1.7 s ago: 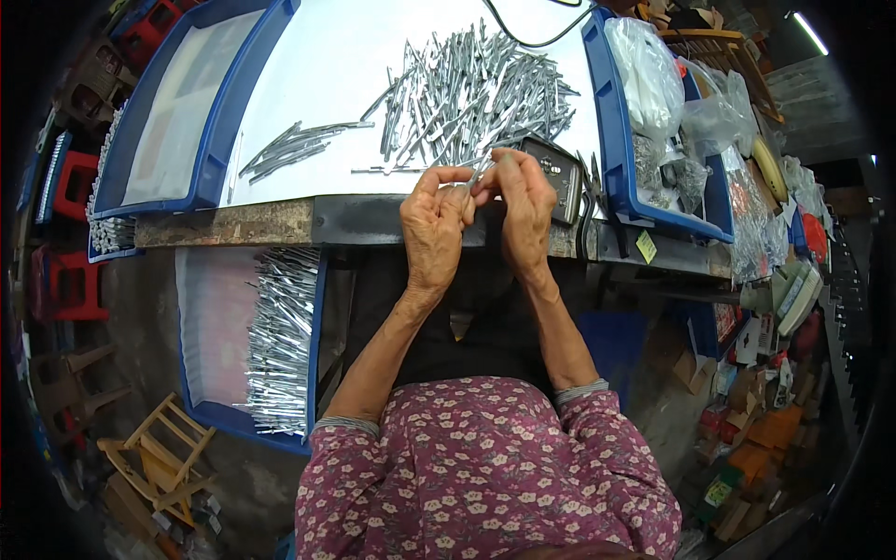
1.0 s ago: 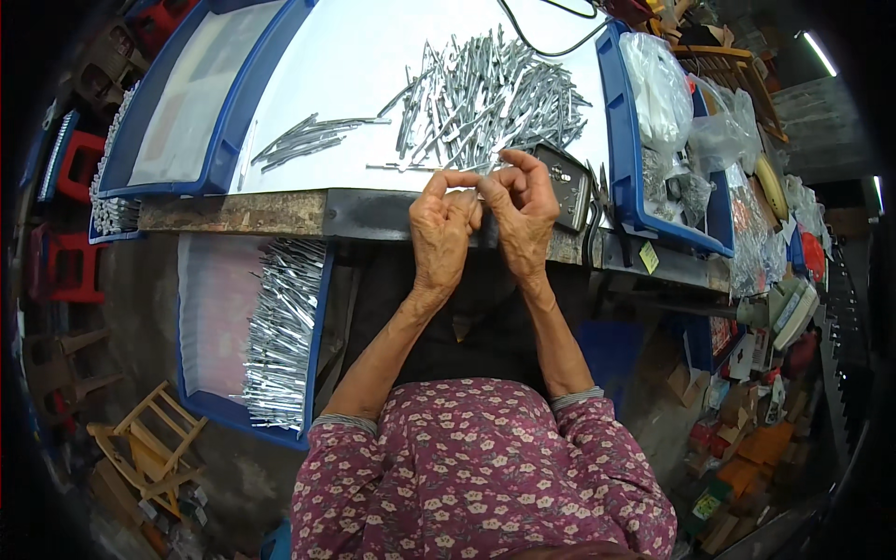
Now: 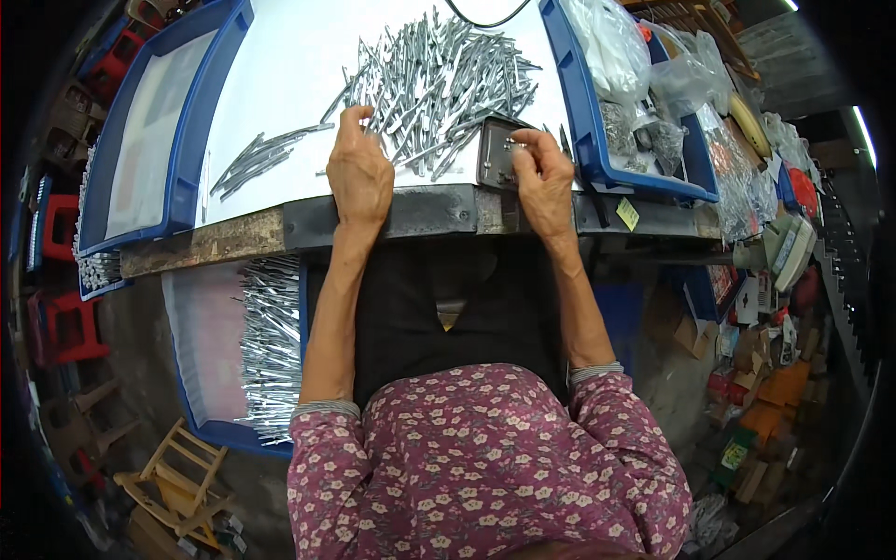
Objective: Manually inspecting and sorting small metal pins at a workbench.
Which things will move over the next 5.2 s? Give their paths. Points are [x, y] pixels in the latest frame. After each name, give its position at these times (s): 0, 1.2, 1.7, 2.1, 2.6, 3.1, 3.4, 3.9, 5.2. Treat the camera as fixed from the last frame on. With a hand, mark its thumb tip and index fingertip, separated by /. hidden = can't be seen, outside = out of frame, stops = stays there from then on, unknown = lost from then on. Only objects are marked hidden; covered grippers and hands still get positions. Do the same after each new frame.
slim silver metal rod: hidden hidden hidden hidden hidden hidden hidden [410, 159] [457, 173]
left hand: [367, 136]/[369, 117] [267, 182]/[265, 169] [277, 155]/[276, 143] [294, 154]/[292, 140] [268, 175]/[263, 161] [260, 187]/[259, 185] [263, 177]/[262, 177] [408, 163]/[405, 155] [456, 181]/[454, 174]
right hand: [517, 150]/[514, 140] [515, 144]/[516, 142] [526, 142]/[530, 143] [533, 140]/[525, 137] [537, 143]/[529, 144] [539, 151]/[534, 149] [534, 157]/[532, 154] [520, 157]/[519, 148] [469, 173]/[472, 167]

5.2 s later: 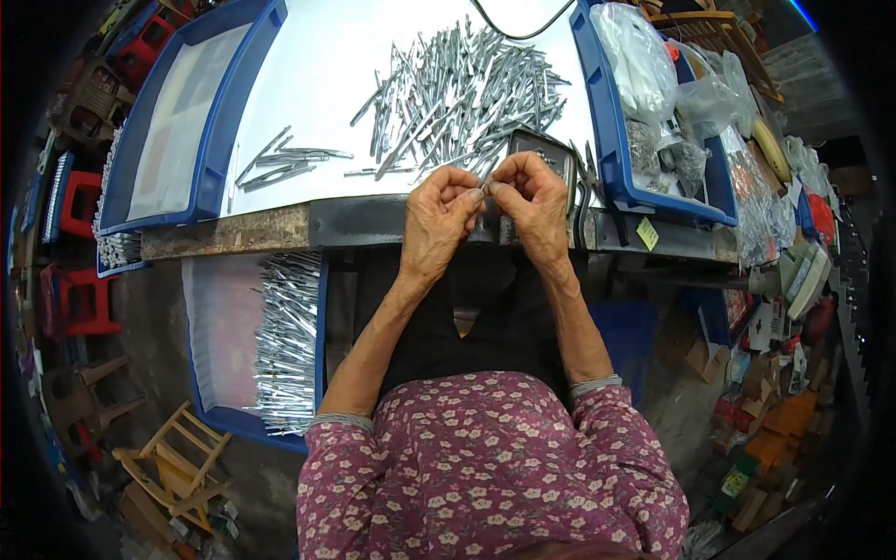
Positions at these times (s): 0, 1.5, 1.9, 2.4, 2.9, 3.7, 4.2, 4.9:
left hand: [482, 191]/[480, 184] [466, 195]/[462, 192] [464, 198]/[462, 197] [461, 197]/[459, 195] [462, 197]/[460, 196] [457, 194]/[457, 189] [459, 198]/[462, 182] [462, 198]/[469, 191]
right hand: [495, 184]/[498, 179] [479, 185]/[486, 180] [478, 186]/[483, 177] [478, 185]/[486, 176] [474, 188]/[482, 179] [485, 166]/[484, 163] [541, 162]/[536, 158] [541, 158]/[542, 152]

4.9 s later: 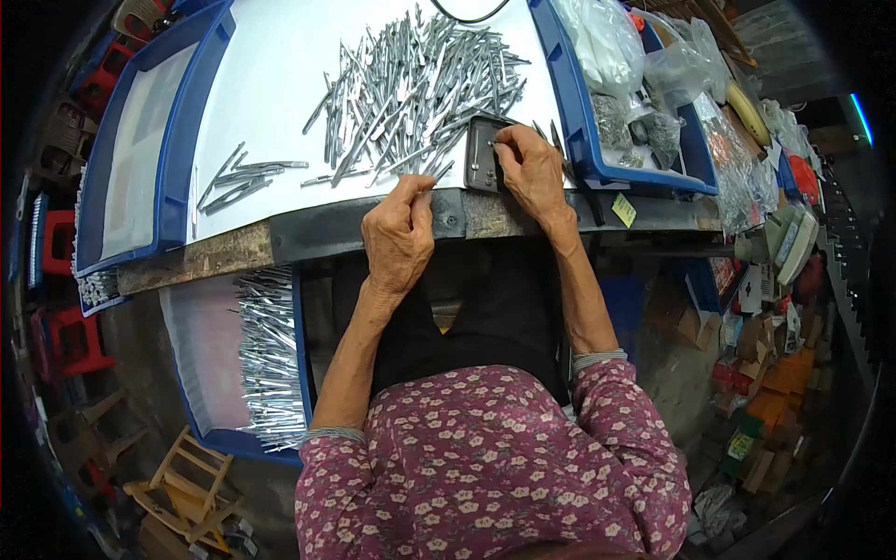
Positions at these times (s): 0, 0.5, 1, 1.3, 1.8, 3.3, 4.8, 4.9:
slim silver metal rod: [438, 175] [437, 176] [433, 174] [423, 176] [421, 179] [412, 163] stops
left hand: [422, 195]/[429, 187] [423, 194]/[427, 186] [419, 191]/[424, 181] [414, 189]/[420, 179] [414, 190]/[419, 181] [406, 179]/[407, 168] [396, 190]/[399, 175] [396, 189]/[400, 174]
right hand: [504, 143]/[505, 136] [497, 139]/[501, 135] [495, 147]/[503, 143] [467, 164]/[468, 163] [429, 186]/[435, 173] [423, 166]/[430, 150] [411, 162]/[418, 141] [410, 160]/[417, 141]

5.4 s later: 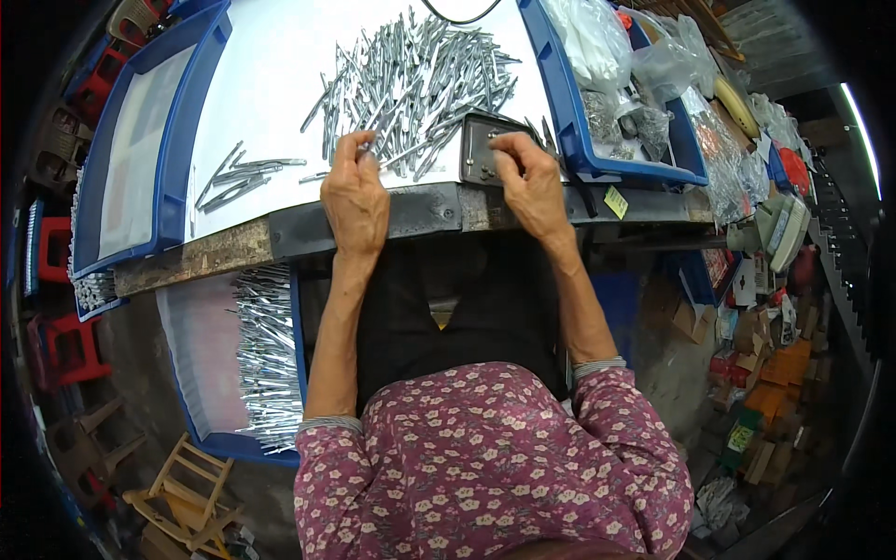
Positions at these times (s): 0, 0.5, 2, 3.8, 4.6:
left hand: [366, 157]/[370, 144] [359, 152]/[363, 128] [246, 195]/[248, 190] [426, 180]/[427, 180] [432, 187]/[427, 182]
right hand: [498, 154]/[495, 145] [504, 174]/[508, 165] [499, 150]/[494, 144] [446, 172]/[451, 166] [442, 173]/[450, 166]

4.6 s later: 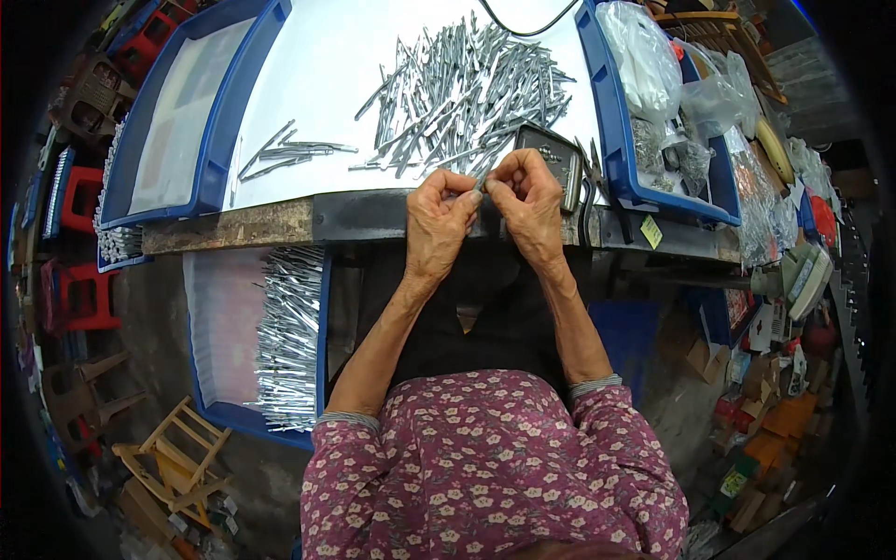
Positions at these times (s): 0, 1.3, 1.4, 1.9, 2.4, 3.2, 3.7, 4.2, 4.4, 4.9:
left hand: [481, 193]/[477, 187] [475, 191]/[478, 190] [476, 188]/[480, 188] [476, 191]/[479, 180] [480, 192]/[489, 185] [478, 193]/[485, 187] [469, 184]/[476, 179] stops
right hand: [491, 180]/[500, 175] [503, 165]/[499, 156] [505, 162]/[499, 157] [536, 160]/[529, 155] [571, 163]/[570, 156] [546, 157]/[552, 151] [510, 172]/[513, 171] [483, 180]/[487, 172] stops

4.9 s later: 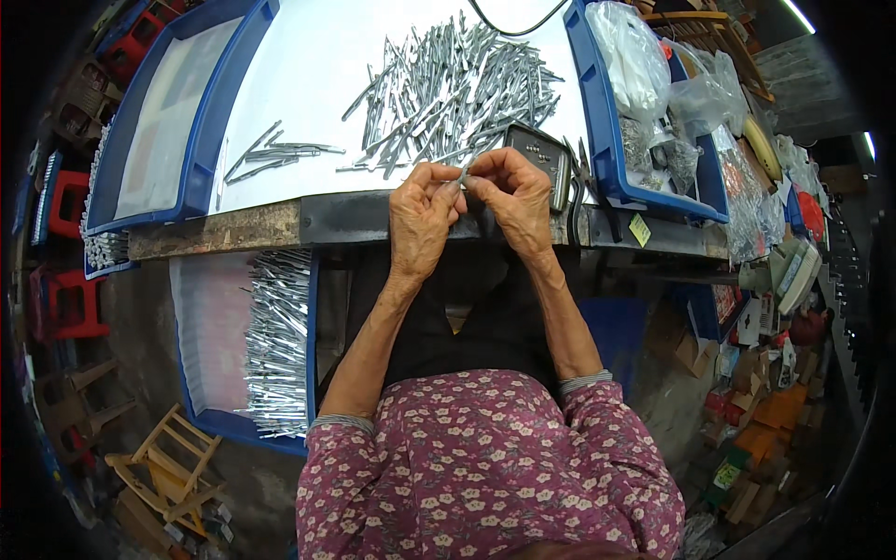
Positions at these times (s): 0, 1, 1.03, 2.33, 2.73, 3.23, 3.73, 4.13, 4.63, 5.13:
slim silver metal rod: [463, 174] [454, 164] [453, 164] [447, 165] [444, 164] [443, 163] [441, 159] [444, 159] [438, 157] hidden
left hand: [455, 182]/[459, 178] [447, 181]/[452, 179] [445, 180]/[451, 178] [440, 176]/[441, 172] [436, 175]/[438, 171] [434, 173]/[435, 169] [431, 175]/[434, 168] [431, 174]/[434, 171] [426, 175]/[428, 175] [428, 164]/[432, 155]
right hand: [469, 179]/[474, 171] [463, 174]/[472, 145] [462, 173]/[470, 144] [455, 167]/[457, 152] [450, 168]/[455, 152] [454, 158]/[452, 143] [449, 158]/[444, 146] [441, 162]/[449, 140] [443, 151]/[451, 129] [540, 148]/[536, 141]

